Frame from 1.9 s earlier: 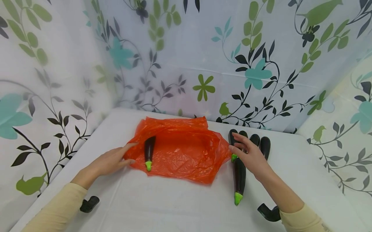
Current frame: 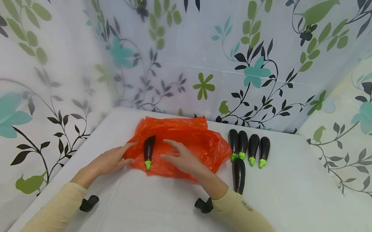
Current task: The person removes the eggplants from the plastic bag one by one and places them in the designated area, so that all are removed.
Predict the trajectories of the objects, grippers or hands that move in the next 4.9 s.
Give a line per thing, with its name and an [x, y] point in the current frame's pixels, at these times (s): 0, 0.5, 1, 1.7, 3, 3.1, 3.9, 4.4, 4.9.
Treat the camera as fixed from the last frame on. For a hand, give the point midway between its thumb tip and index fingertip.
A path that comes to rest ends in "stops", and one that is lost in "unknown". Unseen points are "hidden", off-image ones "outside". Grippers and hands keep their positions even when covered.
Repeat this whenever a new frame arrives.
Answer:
dark purple eggplant with green stem: [148, 152] [148, 152] [148, 152] [149, 152] [149, 152] [149, 152] [154, 152] [162, 154] [172, 156]
right hand: [159, 148] [149, 150] [144, 153] [141, 156] [141, 157] [141, 157] [149, 155] [159, 156] [168, 157]

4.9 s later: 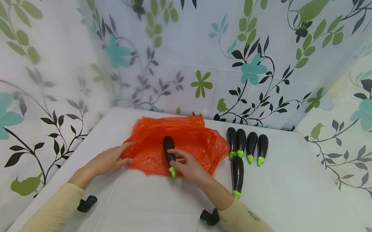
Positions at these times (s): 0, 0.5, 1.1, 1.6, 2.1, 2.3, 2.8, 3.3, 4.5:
dark purple eggplant with green stem: [170, 155] [185, 160] [219, 162] [249, 163] [257, 165] [256, 169] [253, 178] [252, 181] [250, 183]
right hand: [166, 156] [183, 161] [216, 161] [244, 161] [253, 160] [252, 163] [246, 175] [245, 177] [246, 179]

